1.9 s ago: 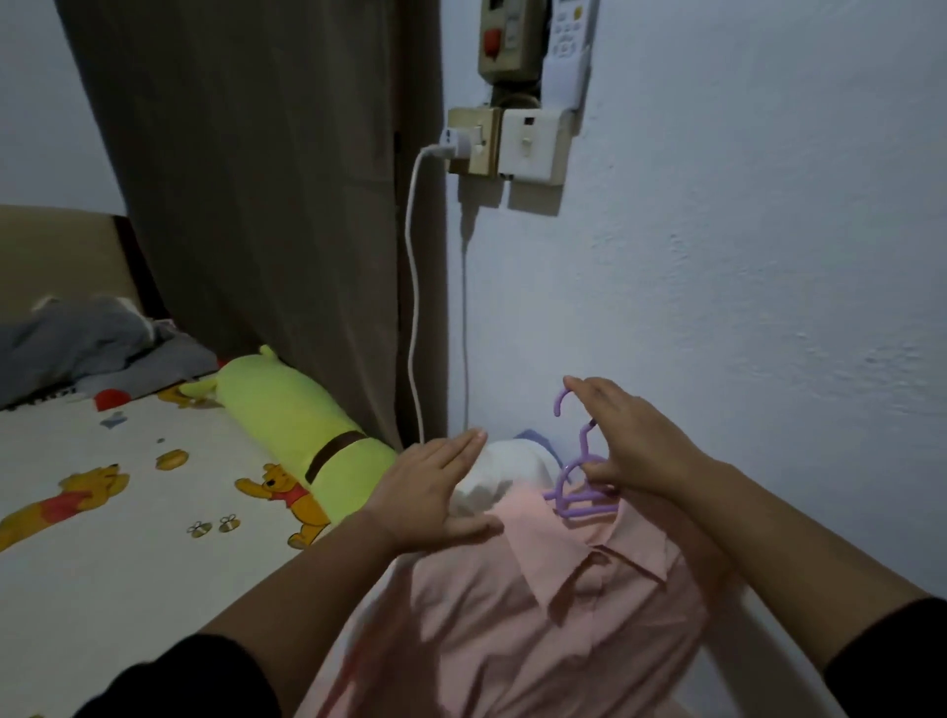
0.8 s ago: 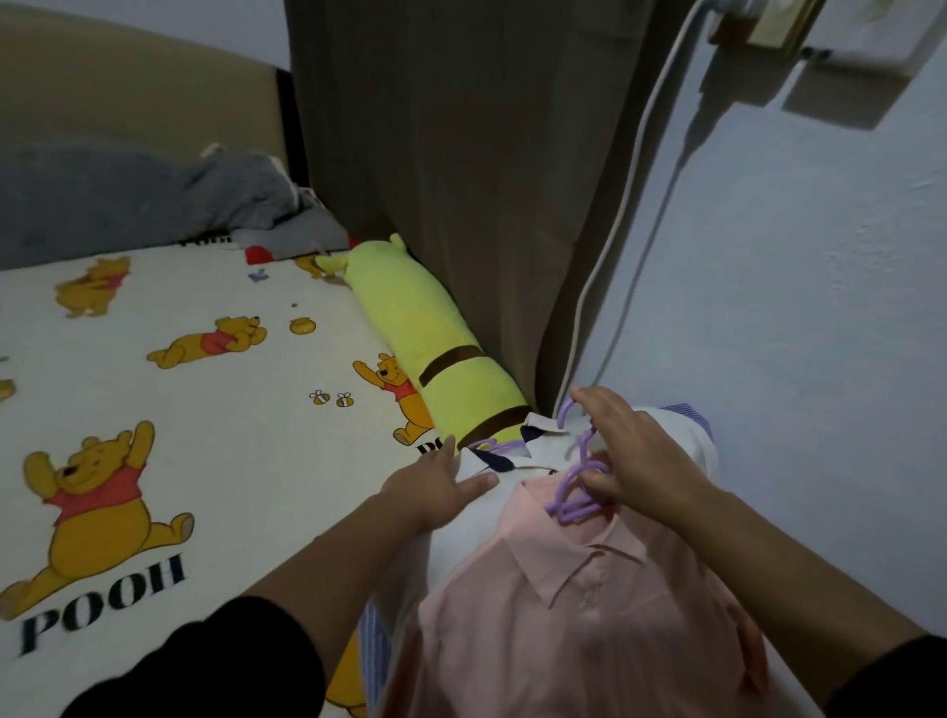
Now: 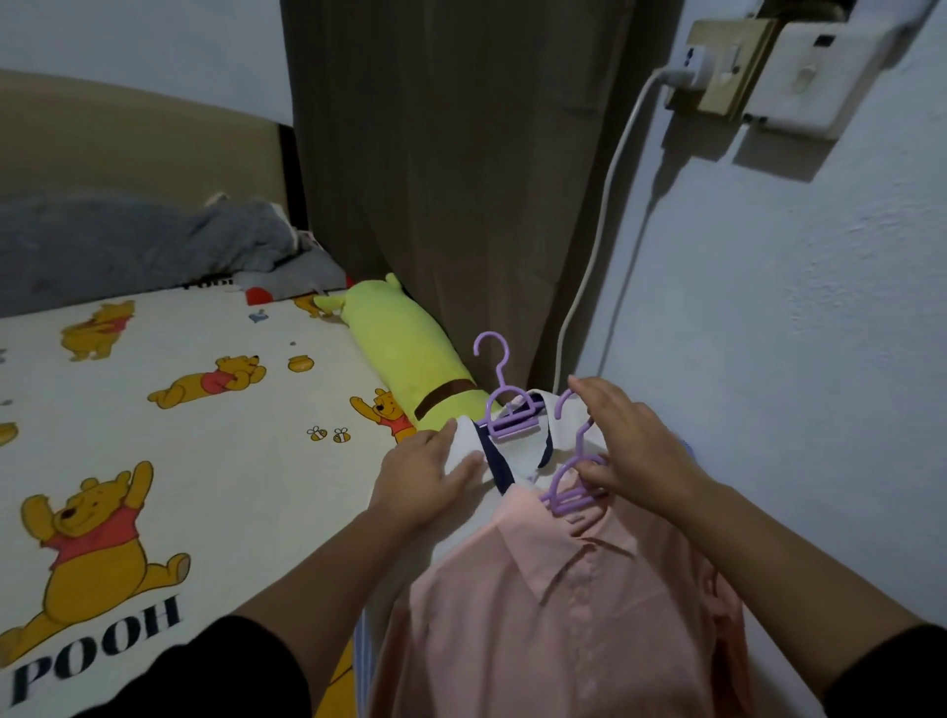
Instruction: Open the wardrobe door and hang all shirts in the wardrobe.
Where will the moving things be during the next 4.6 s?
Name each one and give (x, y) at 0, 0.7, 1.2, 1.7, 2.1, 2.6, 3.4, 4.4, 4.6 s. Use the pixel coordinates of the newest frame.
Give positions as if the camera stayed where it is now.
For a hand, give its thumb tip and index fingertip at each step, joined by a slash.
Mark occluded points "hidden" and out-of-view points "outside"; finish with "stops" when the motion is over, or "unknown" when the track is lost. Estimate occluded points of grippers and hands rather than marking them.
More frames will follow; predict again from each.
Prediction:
pink shirt on purple hanger: (570, 629) (594, 569) (688, 514) outside hidden hidden hidden hidden hidden
white shirt with navy collar trim on hanger: (466, 518) (553, 387) (725, 256) outside hidden hidden hidden hidden hidden
left hand: (479, 449)/(452, 412) (566, 406)/(553, 372) (724, 280)/(707, 257) outside unknown
right hand: (571, 464)/(565, 375) (635, 377)/(657, 275) (877, 268)/outside unknown

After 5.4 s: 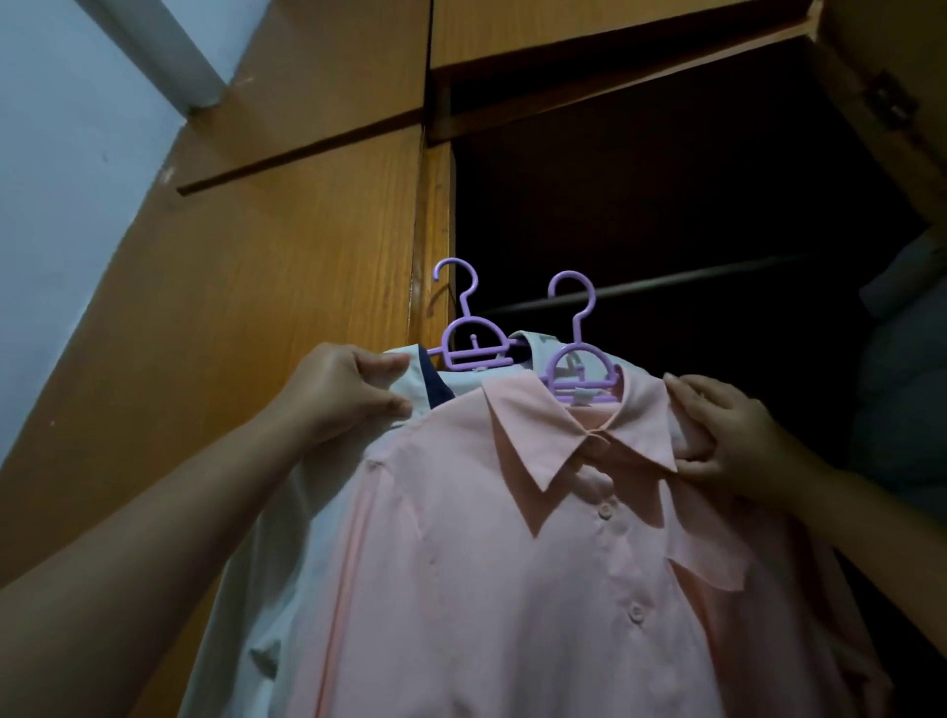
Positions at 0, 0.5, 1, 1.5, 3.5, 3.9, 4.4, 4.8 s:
pink shirt on purple hanger: (592, 570) (714, 552) (730, 531) (731, 497) (691, 453) (719, 467) (740, 343) (740, 343)
white shirt with navy collar trim on hanger: (289, 563) (375, 541) (360, 524) (401, 504) (493, 475) (490, 487) (484, 514) (506, 521)
left hand: (412, 408)/(401, 359) (406, 386)/(393, 340) (365, 361)/(354, 310) (374, 352)/(367, 297) (432, 360)/(428, 335) (424, 360)/(418, 329) (417, 368)/(414, 342) (426, 360)/(421, 326)
right hand: (673, 480)/(668, 384) (765, 418)/(759, 315) (751, 370)/(747, 276) (742, 316)/(727, 253) (677, 353)/(679, 313) (698, 361)/(697, 307) (561, 448)/(556, 360) (588, 442)/(585, 352)

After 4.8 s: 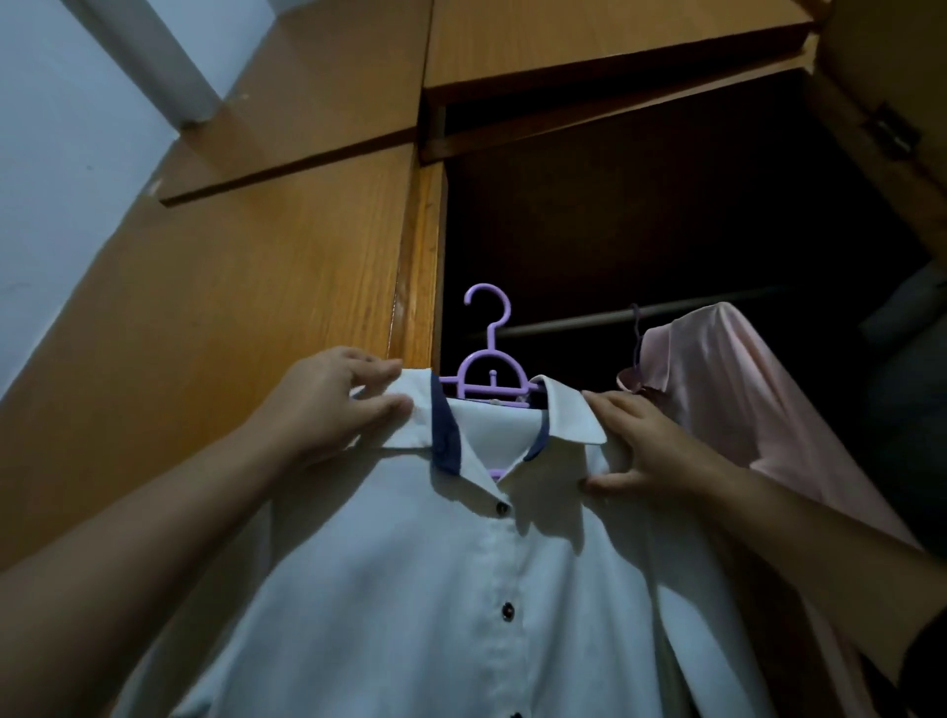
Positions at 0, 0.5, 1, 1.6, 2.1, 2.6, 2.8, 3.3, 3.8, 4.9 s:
white shirt with navy collar trim on hanger: (488, 570) (651, 554) (654, 535) (625, 513) (631, 498) (660, 500) (686, 497) (702, 526) (702, 605) hidden
left hand: (405, 387)/(402, 350) (398, 397)/(384, 340) (397, 409)/(379, 345) (393, 426)/(383, 350) (393, 427)/(389, 354) (394, 431)/(392, 359) (395, 431)/(393, 361) (394, 426)/(386, 359) (358, 460)/(360, 391) unknown
right hand: (581, 480)/(578, 381) (725, 451)/(704, 359) (693, 439)/(713, 382) (626, 384)/(642, 349) (628, 380)/(634, 346) (651, 392)/(645, 349) (683, 397)/(679, 340) (680, 410)/(683, 362) (604, 432)/(617, 386) unknown

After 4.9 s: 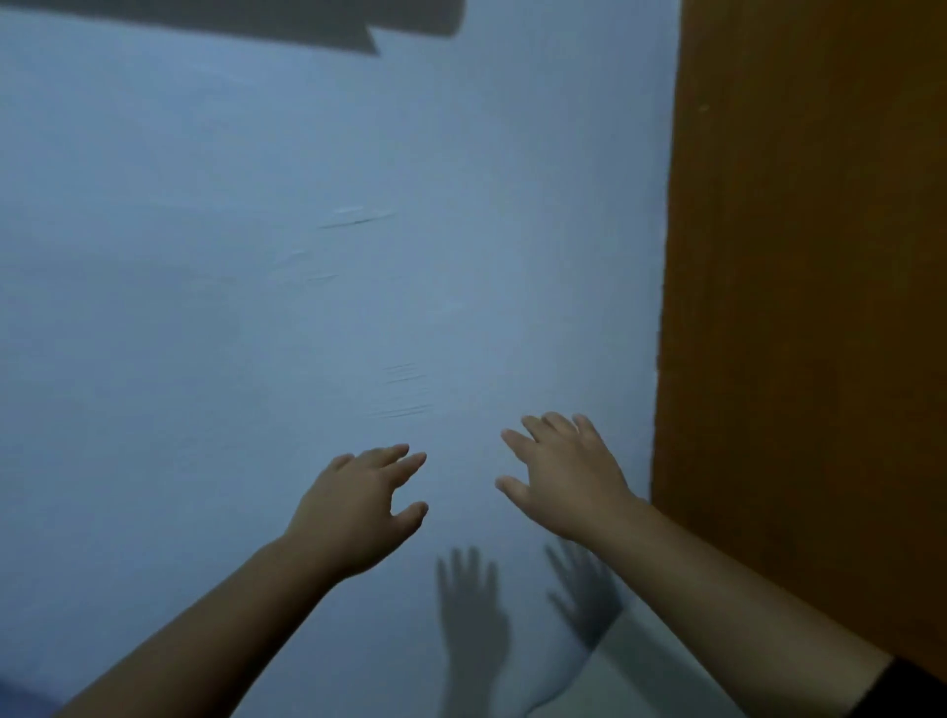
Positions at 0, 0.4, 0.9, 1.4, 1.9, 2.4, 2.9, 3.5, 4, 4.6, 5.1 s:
left hand: (432, 491)/(429, 433) (9, 703)/(45, 613) outside outside outside outside outside outside outside outside outside
right hand: (494, 469)/(499, 416) (110, 625)/(128, 552) outside outside outside outside outside outside outside outside outside

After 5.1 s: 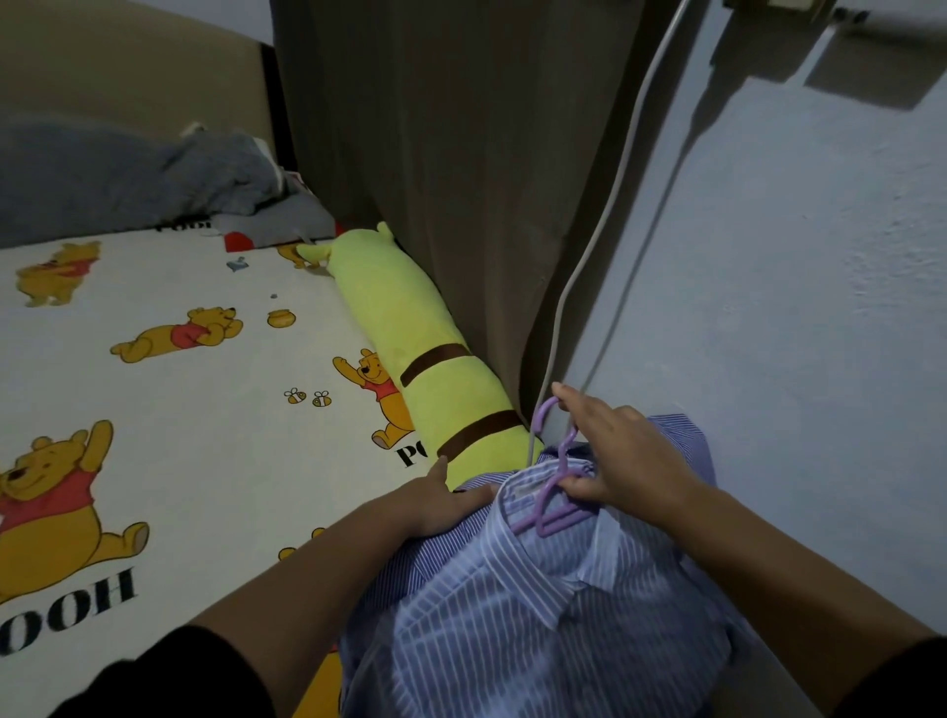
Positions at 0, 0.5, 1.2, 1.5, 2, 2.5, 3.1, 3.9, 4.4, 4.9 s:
light blue wide-striped shirt on hanger: (555, 644) (560, 649) (632, 681) outside hidden hidden hidden hidden hidden hidden
purple-blue pinstriped shirt on hanger: (422, 563) (463, 477) outside (523, 394) hidden hidden hidden hidden hidden hidden
left hand: (496, 482)/(445, 452) (503, 443)/(448, 382) (635, 440)/(614, 316) outside/(927, 228) unknown
right hand: (550, 474)/(549, 375) (568, 454)/(574, 342) (734, 393)/(842, 218) outside unknown

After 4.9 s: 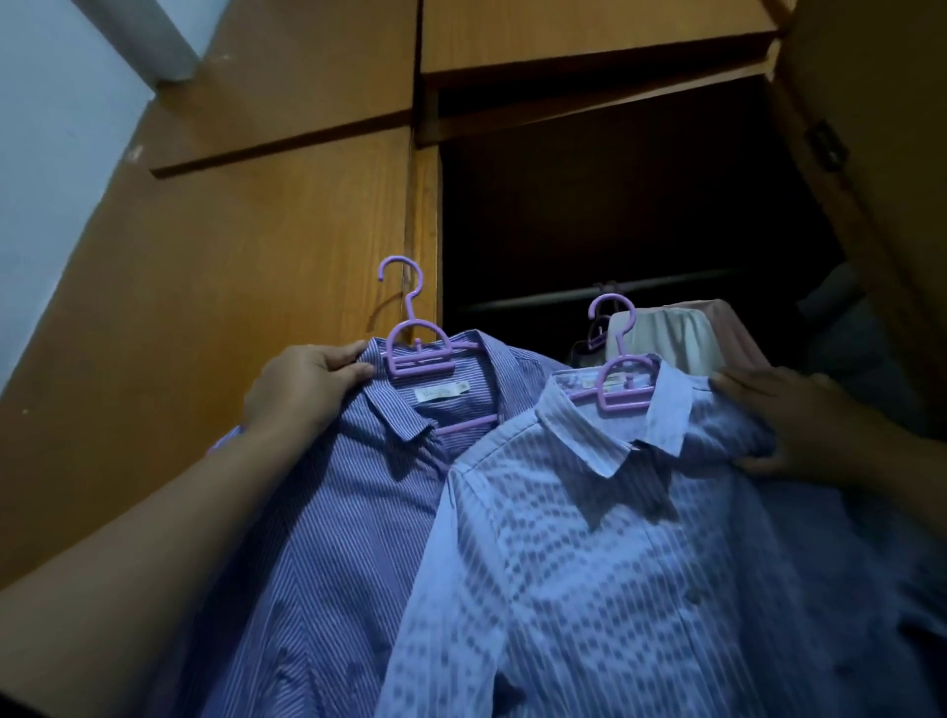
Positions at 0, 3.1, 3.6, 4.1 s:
light blue wide-striped shirt on hanger: (651, 570) hidden hidden (691, 467)
purple-blue pinstriped shirt on hanger: (340, 548) hidden hidden (465, 500)

